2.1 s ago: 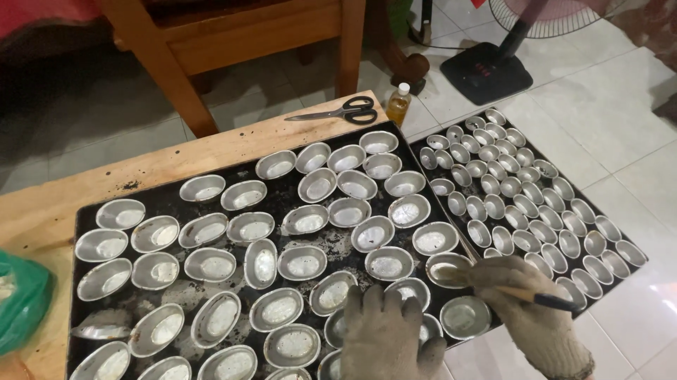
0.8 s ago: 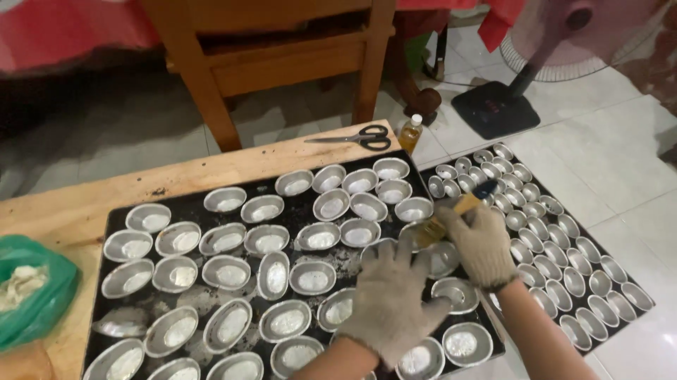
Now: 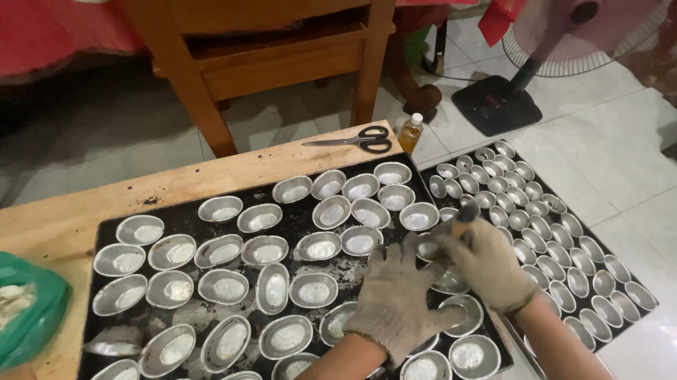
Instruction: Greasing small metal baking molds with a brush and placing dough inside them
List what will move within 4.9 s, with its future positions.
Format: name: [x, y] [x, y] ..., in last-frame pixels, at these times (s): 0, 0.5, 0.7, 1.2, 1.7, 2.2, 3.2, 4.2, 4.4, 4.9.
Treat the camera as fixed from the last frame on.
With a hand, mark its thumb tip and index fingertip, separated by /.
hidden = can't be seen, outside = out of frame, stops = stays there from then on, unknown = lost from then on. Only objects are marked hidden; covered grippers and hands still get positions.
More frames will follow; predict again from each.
wooden pastry brush with dark blue tip: [457, 225] [475, 217] [500, 216] [401, 260] [406, 234] [348, 262] [347, 265] [278, 299] [160, 379] outside
oval metal baking mold: [313, 290] [313, 290] [313, 290] [313, 290] [313, 290] [310, 289] [344, 316] [279, 341] stops
left hand: [469, 316]/[447, 268] [467, 320]/[454, 269] [440, 338]/[424, 280] [414, 327]/[392, 281] [411, 344]/[398, 283] [357, 349]/[337, 334] [360, 362]/[342, 306] outside outside outside
right hand: [433, 234]/[442, 259] [455, 216]/[446, 240] [469, 212]/[458, 213] [378, 260]/[374, 262] [388, 243]/[388, 253] [334, 263]/[352, 284] [333, 276]/[338, 294] [260, 311]/[248, 310] outside outside

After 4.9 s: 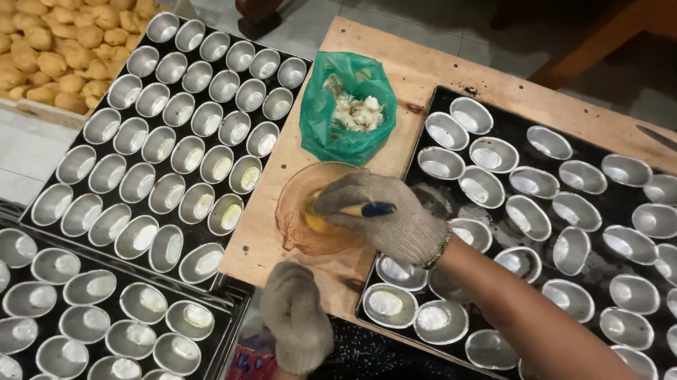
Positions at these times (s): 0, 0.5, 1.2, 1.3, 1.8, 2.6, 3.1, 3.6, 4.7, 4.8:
wooden pastry brush with dark blue tip: [349, 210] [374, 165] [589, 151] outside [662, 242] [665, 264] [595, 301] outside [629, 191] [574, 185]
oval metal baking mold: [571, 251] [571, 251] [571, 251] [571, 251] [570, 250] [570, 267] [574, 268] [578, 269] hidden hidden
oval metal baking mold: [528, 217] [528, 217] [528, 217] [528, 217] [528, 217] [534, 236] [534, 237] [534, 237] [547, 255] [542, 255]
left hand: [312, 286]/[315, 303] [312, 277]/[321, 296] [333, 293]/[345, 308] [363, 294]/[369, 309] [570, 320]/[529, 265] [582, 294]/[551, 258] [627, 351]/[598, 304] [636, 362]/[611, 307] [547, 327]/[549, 275] [537, 304]/[514, 267]
right hand: [327, 220]/[321, 209] [357, 170]/[350, 167] [556, 147]/[544, 148] [656, 173]/[641, 165] [647, 239]/[622, 240] [644, 262]/[630, 258] [589, 295]/[568, 260] [648, 254]/[633, 260] [595, 180]/[578, 191] [556, 178]/[537, 174]

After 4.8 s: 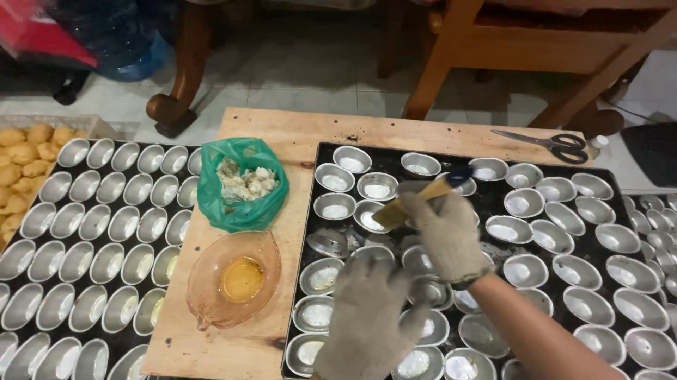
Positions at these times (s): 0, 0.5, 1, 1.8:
wooden pastry brush with dark blue tip: [423, 196] [404, 210] [382, 251] [432, 195]
oval metal baking mold: [373, 216] [375, 234] [376, 236] [378, 239]
left hand: [428, 306]/[407, 279] [404, 297]/[382, 276] [407, 295]/[388, 253] [394, 299]/[386, 264]
right hand: [406, 196]/[398, 195] [381, 213]/[376, 223] [381, 244]/[364, 236] [402, 191]/[398, 189]

